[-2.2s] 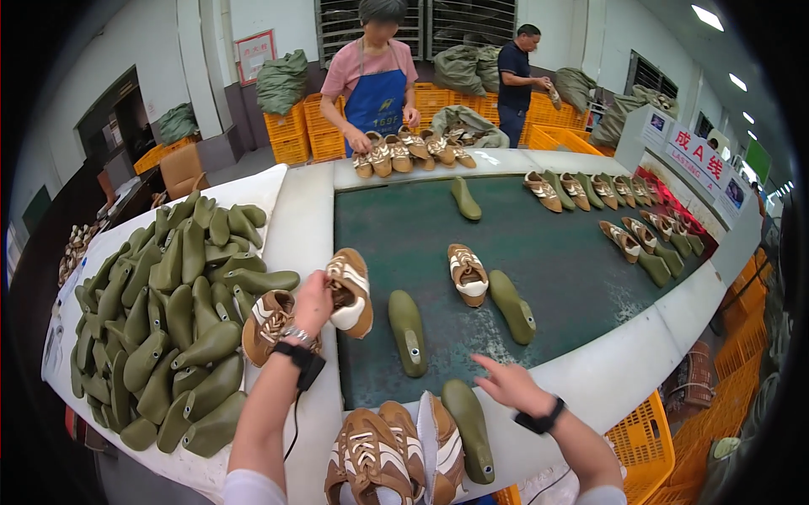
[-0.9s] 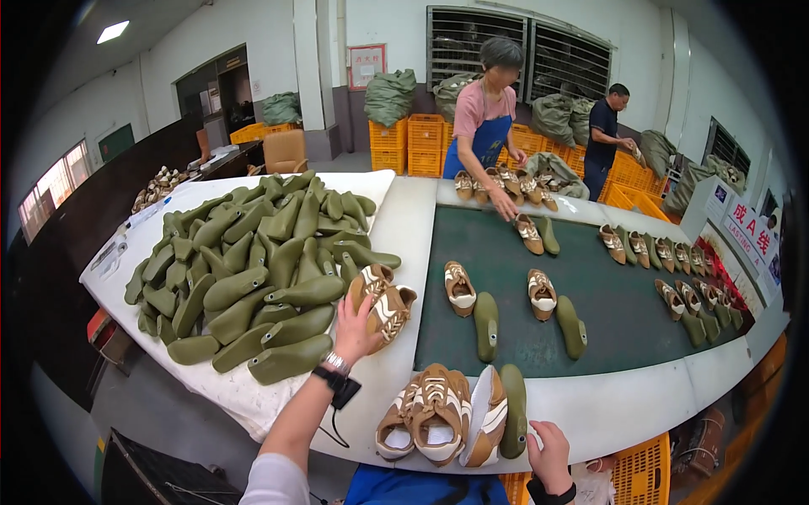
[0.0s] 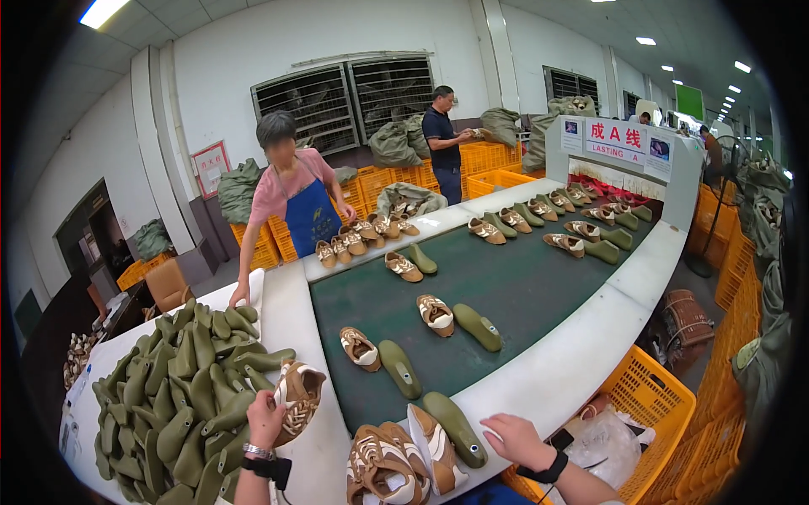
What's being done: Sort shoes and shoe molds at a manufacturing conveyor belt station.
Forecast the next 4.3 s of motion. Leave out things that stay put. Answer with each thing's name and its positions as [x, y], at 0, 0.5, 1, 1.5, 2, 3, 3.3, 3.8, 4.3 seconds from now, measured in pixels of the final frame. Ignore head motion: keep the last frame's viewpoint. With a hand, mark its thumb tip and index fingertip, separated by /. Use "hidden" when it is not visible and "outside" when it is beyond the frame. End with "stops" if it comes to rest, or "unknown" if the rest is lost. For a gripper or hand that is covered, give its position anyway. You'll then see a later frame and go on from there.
brown and white sneaker: [298, 389] [423, 475] [470, 428] [520, 407] [501, 392] stops
brown and white sneaker: [293, 414] [427, 414] [528, 395] [546, 391] stops
green shoe mold: [454, 428] [454, 428] [454, 428] [454, 428] [446, 423] [489, 402] [503, 392] [363, 461] [367, 457]
brown and white sneaker: [434, 448] [434, 448] [434, 448] [434, 448] [434, 448] [449, 431] [475, 408] stops
brown and white sneaker: [386, 467] [386, 467] [381, 466] [376, 465] [371, 464] [399, 452] [438, 429] stops
brown and white sneaker: [359, 477] hidden hidden hidden hidden [386, 471] [421, 448] stops
brown and white sneaker: [406, 452] [406, 452] [406, 452] [406, 452] [406, 452] [426, 443] [456, 420] stops
left hand: [283, 409]/[272, 399] [363, 485]/[361, 458] [430, 428]/[437, 406] [490, 393]/[499, 375] [361, 473]/[337, 445] [404, 474]/[379, 454] [439, 454]/[410, 436] [365, 470]/[379, 464] [391, 491]/[365, 465]
right hand: [486, 435]/[482, 423] [467, 447]/[437, 422] [543, 400]/[549, 388] [517, 434]/[521, 411] [462, 461]/[468, 430] [531, 416]/[511, 415] [551, 410]/[529, 407] [391, 498]/[392, 467] outside/[395, 496]

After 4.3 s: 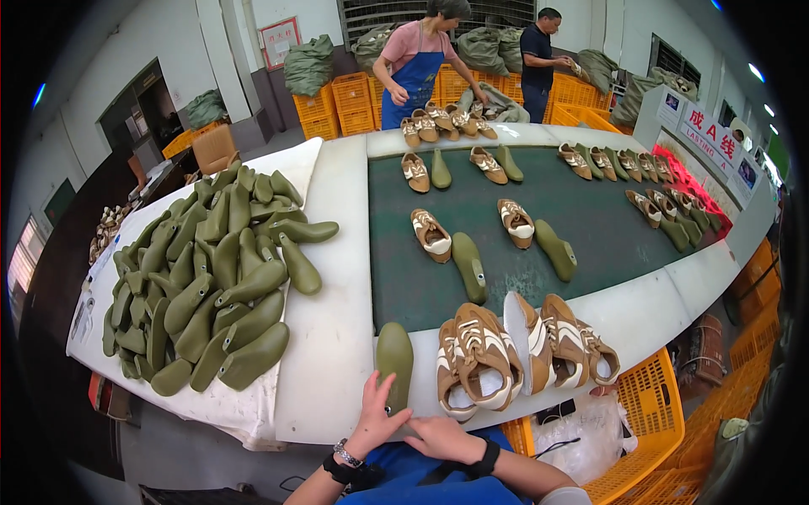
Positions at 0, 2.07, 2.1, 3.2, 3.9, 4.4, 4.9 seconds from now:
green shoe mold: [394, 366] [387, 284] [391, 283] [422, 284] stops
brown and white sneaker: [527, 341] [527, 341] [527, 341] [452, 372] [447, 371] [448, 378] [432, 376]
left hand: [406, 410]/[388, 374] [396, 316]/[394, 292] [400, 322]/[399, 298] [451, 407]/[426, 354] [437, 415]/[453, 392] [426, 423]/[432, 429] [411, 400]/[415, 383]
right hand: [407, 440]/[407, 417] [522, 413]/[532, 398] [530, 407]/[541, 391] [449, 434]/[453, 422] [470, 410]/[482, 393] [475, 407]/[492, 383] [446, 409]/[444, 396]

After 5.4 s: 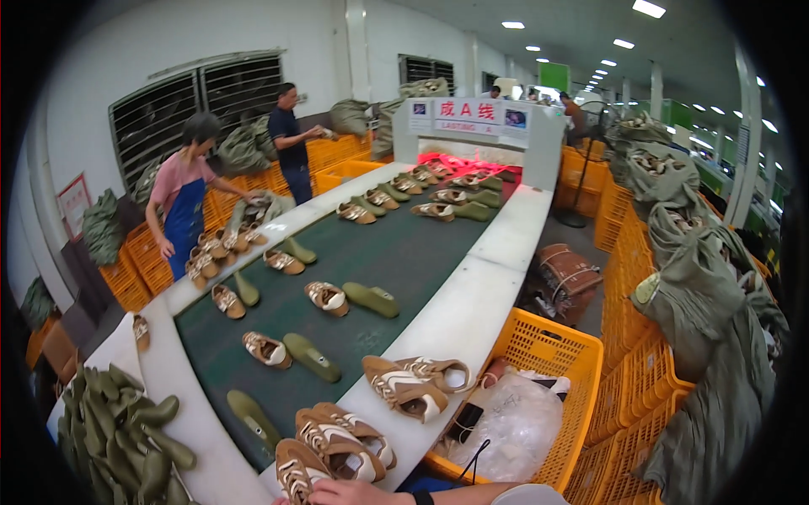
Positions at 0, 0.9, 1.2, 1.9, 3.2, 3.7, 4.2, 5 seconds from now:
brown and white sneaker: [301, 472] [306, 480] [298, 473] [275, 452] [212, 405] [218, 382] [220, 375] [220, 375]
left hand: outside/[286, 503] outside/[298, 501] outside/[296, 501] outside [233, 432]/[220, 426] [233, 401]/[223, 394] [224, 503]/[207, 489] outside
right hand: outside/[312, 500] outside [327, 500]/[308, 490] [312, 491]/[296, 477] [429, 439]/[424, 435] [435, 447]/[431, 440] [432, 432]/[427, 425] [435, 427]/[433, 424]

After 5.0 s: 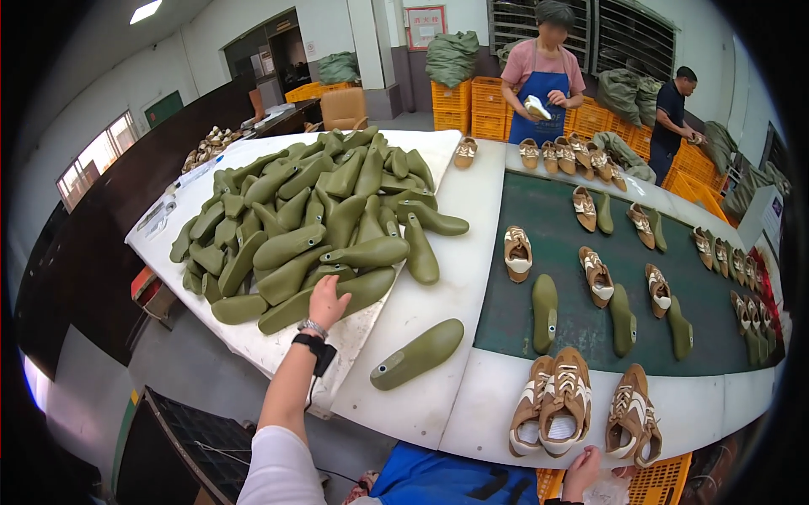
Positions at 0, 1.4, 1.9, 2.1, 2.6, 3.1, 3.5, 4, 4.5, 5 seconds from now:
green shoe mold: [417, 353] [417, 353] [417, 353] [417, 353] [417, 353] [465, 378] [471, 375] [483, 372] stops
green shoe mold: [360, 292] [409, 337] [409, 337] [409, 337] [409, 337] [437, 361] [447, 364] stops
green shoe mold: [367, 252] [463, 284] [486, 221] stops
green shoe mold: [421, 249] [421, 249] [421, 249] [450, 230] [398, 301] [406, 349] [416, 354] stops
green shoe mold: [369, 221] [369, 221] [369, 221] [369, 221] [369, 221] [369, 221] [369, 221] [370, 245] [388, 329] [394, 335]
left hand: [352, 299]/[342, 283] [439, 290]/[433, 275] [478, 221]/[469, 208] [444, 235]/[441, 224] [393, 315]/[393, 294] [419, 378]/[408, 345] [395, 297]/[383, 264] [379, 284]/[353, 252] [369, 343]/[374, 337] [387, 334]/[382, 308]
right hand: [586, 456]/[588, 453] [581, 460]/[588, 454] [578, 469]/[582, 464] [579, 468]/[584, 463] [579, 456]/[584, 451] [545, 460]/[554, 447] [447, 424]/[461, 392] [441, 418]/[452, 399] stops

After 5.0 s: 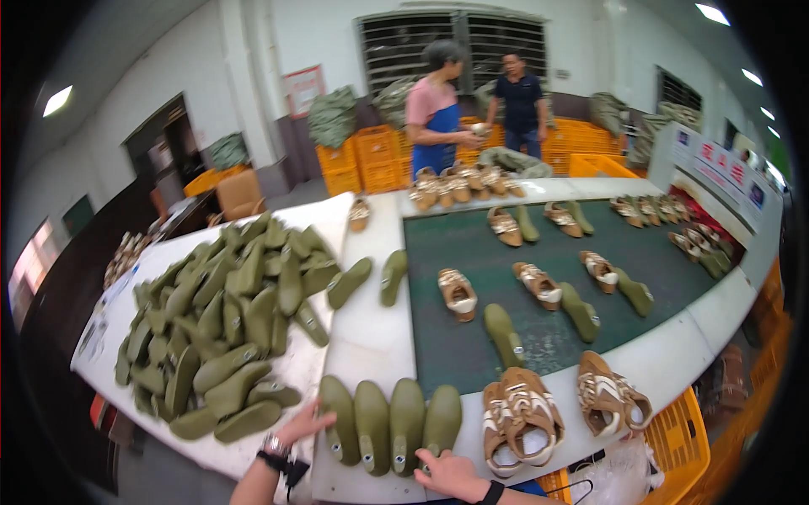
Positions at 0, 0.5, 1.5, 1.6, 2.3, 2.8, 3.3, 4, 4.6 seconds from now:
green shoe mold: [311, 323] [299, 318] [356, 306] stops
green shoe mold: [289, 280] [289, 280] [289, 280] [292, 319] [313, 302] stops
green shoe mold: [248, 420] [248, 420] [248, 420] [248, 420] [248, 420] [246, 422] [261, 453] [309, 419] [320, 419]
left hand: [334, 417]/[321, 393] [315, 328]/[292, 317] [342, 317]/[325, 309] [323, 323]/[305, 309] [342, 323]/[335, 315] [255, 428]/[244, 411] [289, 454]/[278, 438] [315, 438]/[305, 436] [278, 395]/[280, 387]

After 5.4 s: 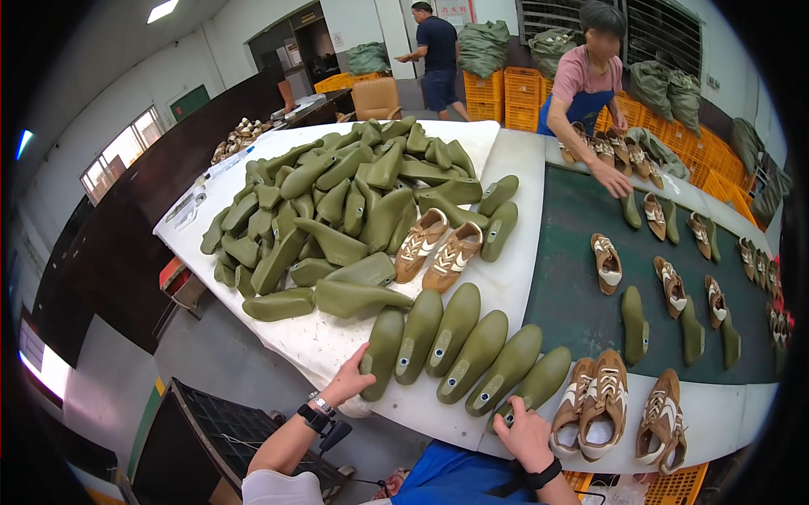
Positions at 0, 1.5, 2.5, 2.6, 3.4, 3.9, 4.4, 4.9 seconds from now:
brown and white sneaker: [604, 403] [604, 403] [612, 404] [609, 400] [609, 401] [606, 401] [616, 384] [553, 361]
green shoe mold: [536, 384] [546, 384] [575, 389] [562, 392] [569, 295] [565, 292] [632, 309] [632, 309]
green shoe mold: [380, 353] [402, 356] stops
green shoe mold: [359, 298] [360, 324] [377, 329] [377, 329] [377, 329] [377, 329] [377, 329] hidden
left hand: [373, 374]/[364, 340] [341, 339]/[347, 328] [507, 430]/[545, 400] [486, 436]/[534, 409] [561, 315]/[565, 302] [552, 327]/[555, 301] [563, 451]/[596, 414] [523, 427]/[523, 399]
right hand: [498, 418]/[513, 402] [496, 417]/[513, 397] [585, 454]/[602, 434] [580, 455]/[598, 435] [585, 454]/[600, 436] [577, 453]/[592, 438] [593, 440]/[607, 425] [625, 451]/[636, 438]

